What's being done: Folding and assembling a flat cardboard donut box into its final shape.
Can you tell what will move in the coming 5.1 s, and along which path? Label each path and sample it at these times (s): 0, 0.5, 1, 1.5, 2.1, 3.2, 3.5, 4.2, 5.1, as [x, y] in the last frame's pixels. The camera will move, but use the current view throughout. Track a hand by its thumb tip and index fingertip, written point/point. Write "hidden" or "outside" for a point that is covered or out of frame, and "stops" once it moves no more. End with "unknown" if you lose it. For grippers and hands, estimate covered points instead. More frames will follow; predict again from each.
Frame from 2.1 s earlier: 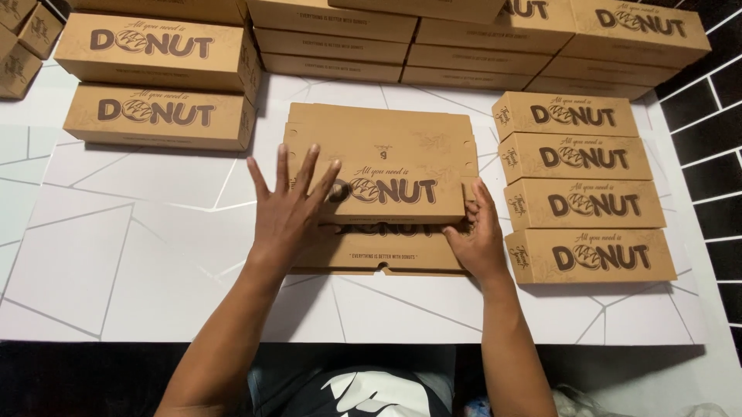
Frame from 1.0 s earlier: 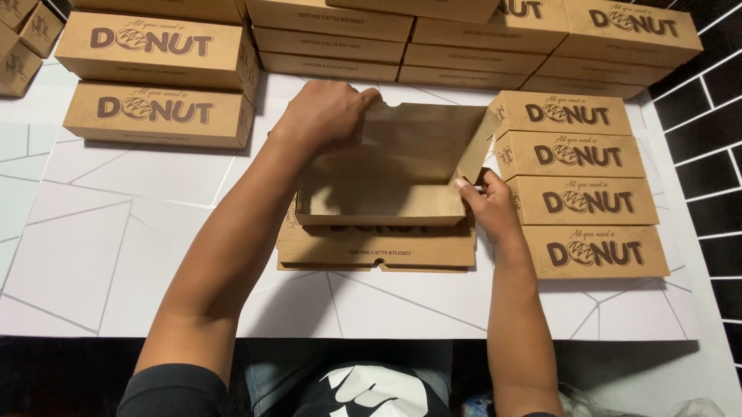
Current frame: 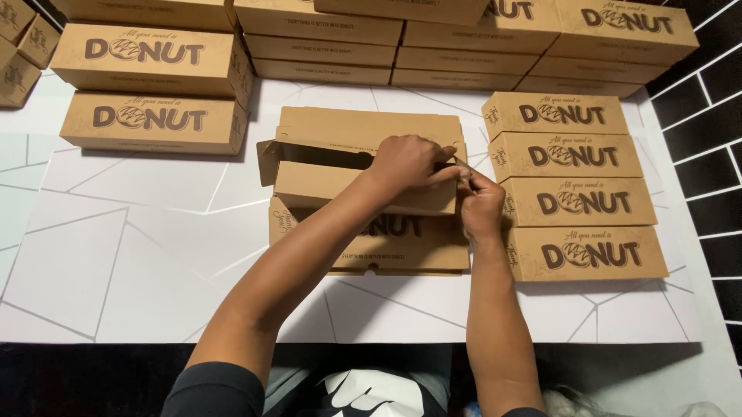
brown cardboard donut box: [362, 180] [356, 185] [359, 189] [359, 151] [352, 155] [352, 153] [351, 150] [353, 150] [353, 157]
left hand: [456, 169]/[447, 158] [441, 174]/[437, 164] [445, 169]/[447, 175] [454, 176]/[454, 174] [439, 182]/[443, 178] [429, 159]/[438, 155] [428, 153]/[438, 150] [433, 151]/[440, 149] [430, 160]/[440, 167]
right hand: [456, 172]/[452, 165] [450, 177]/[453, 166] [464, 168]/[467, 160] [467, 177]/[466, 170] [451, 177]/[450, 173] [453, 162]/[449, 156] [450, 160]/[451, 152] [450, 165]/[455, 153] [451, 170]/[453, 160]

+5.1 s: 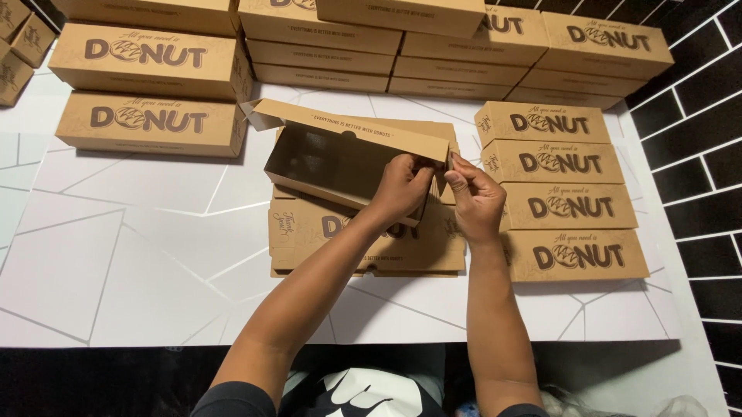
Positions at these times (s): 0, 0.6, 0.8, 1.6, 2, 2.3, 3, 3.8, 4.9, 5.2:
brown cardboard donut box: [354, 160] [356, 160] [357, 166] [388, 182] [390, 186] [391, 187] [386, 186] [389, 185] [397, 183] [398, 186]
left hand: [428, 164]/[437, 171] [429, 154]/[433, 165] [430, 157]/[431, 171] [399, 171]/[407, 172] [363, 162]/[377, 176] [351, 167]/[364, 189] [295, 172]/[283, 157] [293, 179]/[291, 152] [300, 178]/[304, 160] [301, 176]/[305, 164]
right hand: [449, 173]/[451, 164] [445, 178]/[453, 168] [437, 179]/[451, 170] [484, 179]/[479, 155] [485, 183]/[480, 152] [489, 180]/[479, 154] [487, 175]/[476, 153] [437, 198]/[445, 211] [315, 185]/[323, 190] [318, 188]/[324, 191]

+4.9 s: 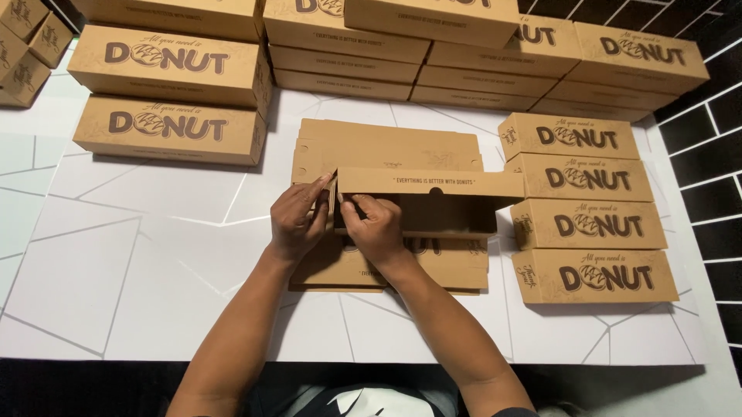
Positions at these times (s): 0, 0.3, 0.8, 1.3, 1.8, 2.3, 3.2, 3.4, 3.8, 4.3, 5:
brown cardboard donut box: [424, 202] [424, 205] [425, 205] [425, 204] [425, 205] [425, 205] [409, 195] [407, 198] [407, 194] [405, 195] [412, 204]
left hand: [324, 194]/[330, 176] [326, 193]/[331, 180] [322, 187]/[330, 188] [329, 188]/[330, 186] [333, 195]/[336, 186] [339, 202]/[334, 191] [315, 181]/[313, 179] [315, 183]/[318, 160] [320, 180]/[338, 153] [325, 185]/[334, 165] [357, 200]/[346, 173]
right hand: [338, 201]/[346, 205] [341, 203]/[347, 206] [340, 206]/[342, 214] [339, 205]/[340, 207] [357, 205]/[352, 216] [360, 205]/[351, 212] [448, 198]/[448, 201] [488, 205]/[519, 175] [504, 203]/[487, 155] [492, 208]/[482, 178] [477, 200]/[483, 187]

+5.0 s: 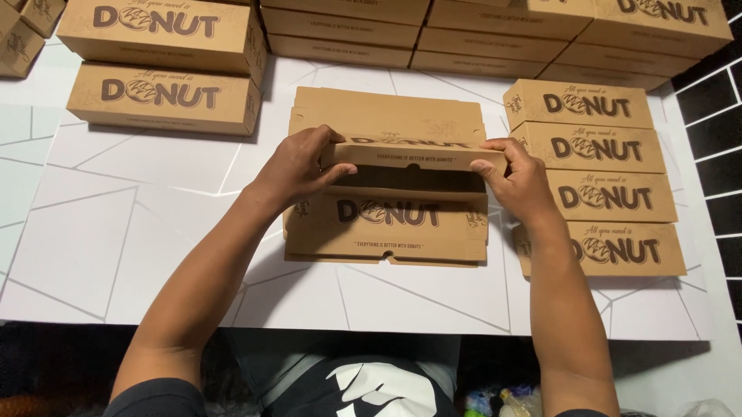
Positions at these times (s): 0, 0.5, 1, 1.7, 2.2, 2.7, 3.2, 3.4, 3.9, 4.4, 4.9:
left hand: [351, 167]/[339, 139] [349, 168]/[339, 139] [351, 175]/[342, 145] [340, 176]/[335, 146] [347, 185]/[346, 142] [346, 183]/[349, 150] [323, 197]/[350, 152] [318, 191]/[347, 149] [311, 194]/[336, 148] [316, 196]/[341, 159] [320, 196]/[338, 167]
right hand: [476, 167]/[483, 154] [475, 166]/[479, 153] [474, 167]/[477, 153] [475, 187]/[478, 155] [465, 196]/[469, 152] [465, 194]/[465, 157] [479, 207]/[468, 166] [482, 199]/[473, 165] [492, 195]/[479, 162] [488, 205]/[476, 167] [483, 206]/[480, 175]

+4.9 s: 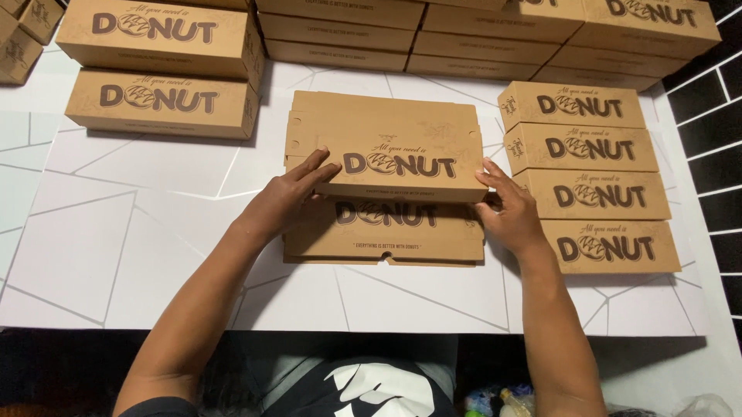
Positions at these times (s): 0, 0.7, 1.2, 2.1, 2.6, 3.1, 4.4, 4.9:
brown cardboard donut box: [399, 171] [394, 172] [390, 168] stops
left hand: [319, 199]/[336, 170] [372, 200]/[375, 160] [370, 197]/[371, 157] [383, 188]/[388, 184] [355, 185]/[358, 183] [336, 185]/[339, 166] [372, 172]/[372, 164] [374, 174]/[375, 165]
right hand: [480, 207]/[476, 177] [422, 199]/[422, 182] [407, 195]/[406, 177] [401, 189]/[399, 186] [425, 192]/[425, 189] [433, 193]/[438, 168] [399, 176]/[397, 168] [410, 178]/[408, 170]

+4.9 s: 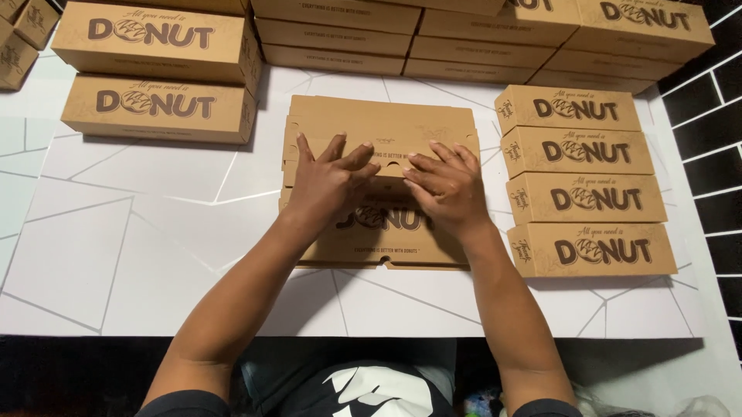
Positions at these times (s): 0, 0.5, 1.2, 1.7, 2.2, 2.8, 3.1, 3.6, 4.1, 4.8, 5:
left hand: [372, 179]/[373, 171] [332, 177]/[350, 166] [324, 166]/[316, 151] [327, 169]/[303, 142] [326, 171]/[307, 138] [342, 174]/[343, 172] [383, 177]/[381, 179] [370, 173]/[370, 175] [372, 174]/[373, 175] [367, 175]/[370, 175] [387, 178]/[390, 177]
right hand: [408, 183]/[406, 175] [454, 183]/[453, 172] [454, 197]/[472, 162] [453, 183]/[469, 162] [451, 185]/[460, 168] [456, 184]/[456, 172] [410, 183]/[411, 178] [428, 183]/[428, 178] [420, 181]/[420, 178] [431, 181]/[432, 178] [405, 181]/[407, 178]

